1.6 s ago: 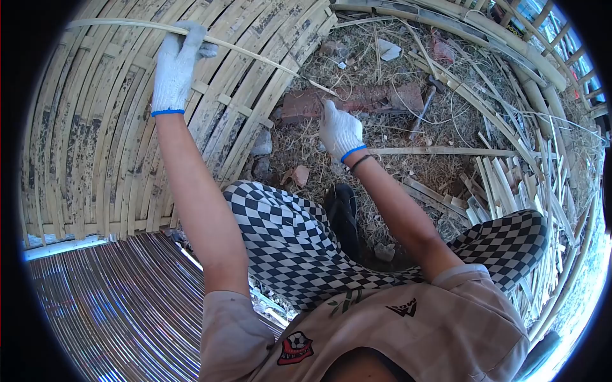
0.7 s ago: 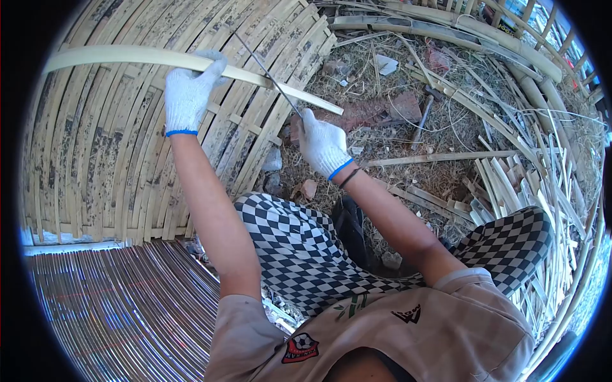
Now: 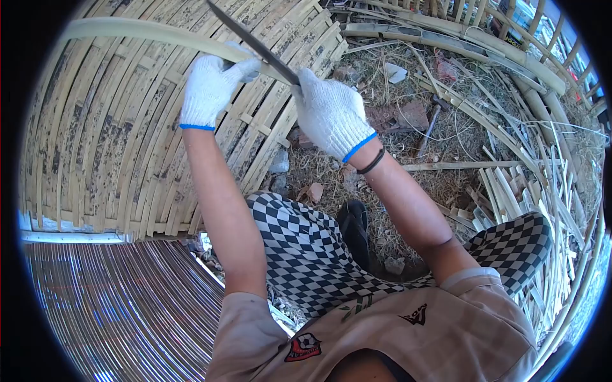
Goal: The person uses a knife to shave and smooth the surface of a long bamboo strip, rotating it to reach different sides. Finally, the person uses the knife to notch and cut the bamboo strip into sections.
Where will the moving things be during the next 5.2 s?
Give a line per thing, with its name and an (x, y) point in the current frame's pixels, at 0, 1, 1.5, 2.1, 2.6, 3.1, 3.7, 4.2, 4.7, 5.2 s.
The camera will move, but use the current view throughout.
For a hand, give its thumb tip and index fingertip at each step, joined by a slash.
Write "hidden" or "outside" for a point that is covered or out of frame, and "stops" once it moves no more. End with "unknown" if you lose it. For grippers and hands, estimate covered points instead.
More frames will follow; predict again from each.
long pale bamboo strip: (212, 46) (242, 54) (228, 59) (222, 70) (223, 71) (230, 63) (253, 35) (234, 20) (216, 24) (208, 21)
machete knife with dark blade: (277, 65) (339, 104) (308, 89) (313, 94) (346, 107) (359, 119) (367, 134) (351, 121) stops
left hand: (254, 61)/(251, 61) (255, 62)/(250, 60) (243, 65)/(239, 66) (234, 70)/(234, 70) (231, 69)/(233, 71) (237, 63)/(238, 63) (273, 37)/(281, 42) (229, 22)/(253, 22) (219, 30)/(232, 33) (192, 36)/(219, 34)
right hand: (300, 92)/(310, 92) (340, 119)/(346, 115) (325, 111)/(330, 110) (327, 113)/(331, 112) (350, 126)/(352, 126) (365, 135)/(368, 135) (363, 157)/(381, 143) (331, 155)/(342, 149) (338, 152)/(340, 157) (337, 160)/(337, 174)

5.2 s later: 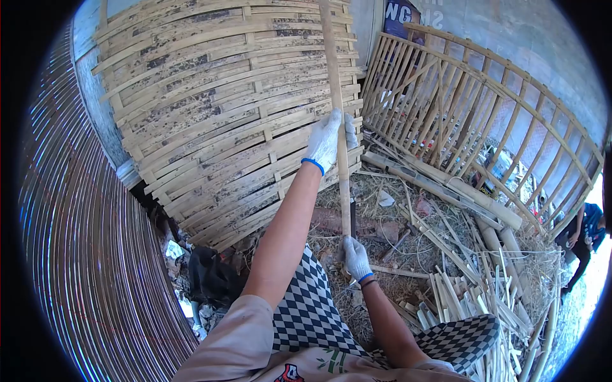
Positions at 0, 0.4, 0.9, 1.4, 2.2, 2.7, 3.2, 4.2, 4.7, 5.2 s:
long pale bamboo strip: (337, 103) (313, 100) (321, 105) (277, 115) (309, 117) (312, 111) (324, 106) (335, 58) (359, 49) (397, 62)
machete knife with dark blade: (353, 222) (353, 222) (353, 222) (355, 233) (355, 235) (378, 189) (384, 182) (373, 172) (380, 123) (402, 89)
left hand: (339, 109)/(348, 120) (324, 102)/(327, 115) (312, 93)/(323, 122) (272, 84)/(284, 111) (288, 86)/(314, 106) (321, 96)/(332, 100) (337, 100)/(340, 103) (346, 25)/(352, 35) outside outside/(419, 6)
right hand: (346, 237)/(340, 248) (344, 244)/(346, 257) (341, 238)/(341, 246) (344, 255)/(359, 245) (349, 253)/(348, 259) (371, 217)/(371, 221) (375, 212)/(377, 213) (380, 209)/(380, 204) (396, 160)/(391, 161) (419, 102)/(419, 109)

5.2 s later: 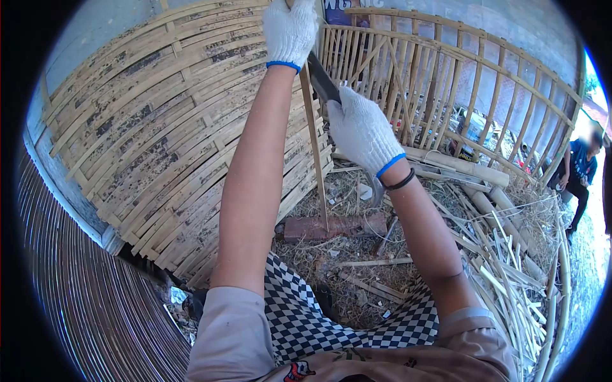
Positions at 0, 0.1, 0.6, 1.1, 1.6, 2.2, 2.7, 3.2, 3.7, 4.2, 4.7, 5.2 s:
long pale bamboo strip: (303, 67) (308, 70) (300, 73) (290, 80) (281, 80) (249, 81) (230, 89) (206, 124) (207, 139) (209, 139) (213, 143) (241, 146)
machete knife with dark blade: (327, 88) (330, 88) (320, 97) (322, 126) (322, 126) (330, 153) (333, 167) (318, 185) (313, 183) (326, 189) (340, 205) (340, 211)
left hand: outside outside/(315, 0) outside/(304, 1) outside outside/(275, 4) (231, 2)/(236, 15) (210, 21)/(216, 27) (169, 44)/(177, 56) (163, 54)/(168, 68) (164, 44)/(159, 67) (150, 26)/(177, 34) (207, 10)/(208, 31)
right hand: (335, 101)/(342, 106) (338, 103)/(344, 109) (329, 110)/(339, 114) (321, 138)/(330, 141) (316, 154)/(324, 154) (310, 186)/(315, 181) (304, 210)/(310, 208) (295, 227)/(299, 219) (296, 226)/(298, 221) (305, 231)/(308, 225) (320, 237)/(323, 234) (327, 242)/(330, 242)

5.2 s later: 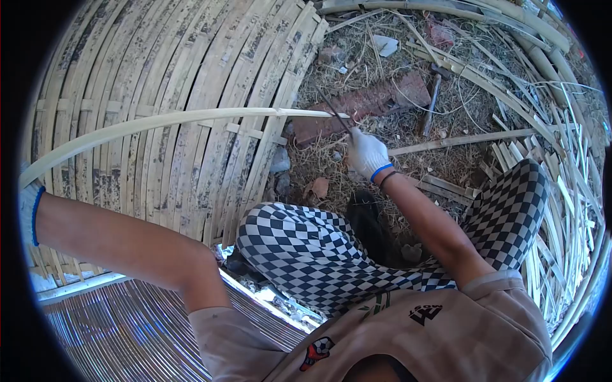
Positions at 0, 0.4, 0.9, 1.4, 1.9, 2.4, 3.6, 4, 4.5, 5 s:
long pale bamboo strip: (134, 126) (136, 128) (135, 132) (101, 134) (52, 145) (97, 130) (115, 52) (117, 39) hidden hidden
machete knife with dark blade: (342, 122) (356, 121) (349, 116) (360, 124) (402, 205) stops
right hand: (350, 143)/(355, 139) (362, 143)/(365, 137) (357, 136)/(361, 135) (366, 143)/(372, 140) (358, 152)/(375, 124) (332, 171)/(342, 140) (329, 164)/(320, 171) (333, 167)/(330, 172) (348, 178)/(337, 175) (344, 176)/(345, 181)

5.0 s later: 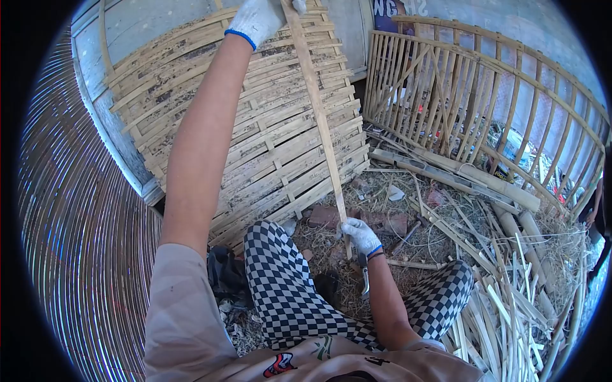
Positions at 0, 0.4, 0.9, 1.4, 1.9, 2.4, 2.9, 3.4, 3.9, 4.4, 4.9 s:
long pale bamboo strip: (310, 76) (312, 67) (295, 63) (297, 64) (302, 58) (305, 51) (314, 53) (314, 61) (310, 65) (297, 73) (279, 79)
machete knife with dark blade: (362, 263) (362, 263) (360, 244) (362, 230) (378, 171) (329, 79) (307, 52) (312, 68) (322, 99) (329, 143) (330, 162)
left hand: outside outside (294, 6)/(290, 7) outside/(284, 7) outside/(293, 9) outside/(293, 2) outside outside outside outside/(271, 5) (240, 14)/(250, 19)
right hand: (341, 225)/(340, 230) (353, 216)/(363, 214) (352, 263)/(366, 258) (361, 243)/(366, 239) (383, 189)/(382, 185) (358, 112)/(355, 107) (336, 68)/(345, 66) (334, 84)/(342, 83) (334, 125)/(343, 120) (333, 167)/(340, 162) (333, 189)/(339, 185)

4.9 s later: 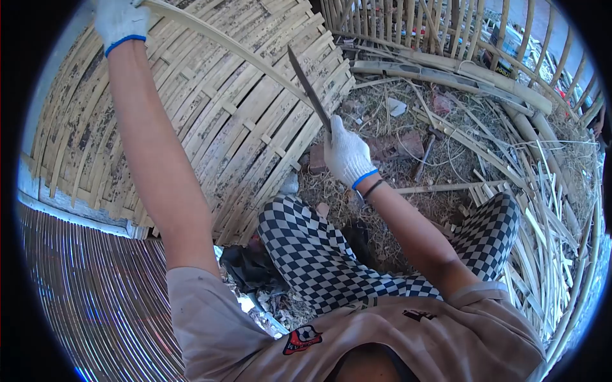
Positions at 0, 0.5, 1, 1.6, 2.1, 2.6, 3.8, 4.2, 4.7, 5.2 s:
long pale bamboo strip: (201, 27) (186, 72) (194, 87) (198, 38) (346, 2) (433, 36) (259, 161) (213, 188) (164, 132) (199, 62)
machete knife with dark blade: (318, 105) (304, 109) (346, 138) (374, 153) (402, 206) (402, 206) hidden hidden (385, 175) (384, 174)
right hand: (333, 137)/(338, 129) (323, 142)/(325, 134) (347, 157)/(351, 150) (377, 172)/(382, 159) (354, 125)/(373, 89) (382, 84)/(388, 84) (341, 129)/(323, 138) (317, 139)/(307, 150) (390, 198)/(402, 187) (392, 198)/(396, 195)

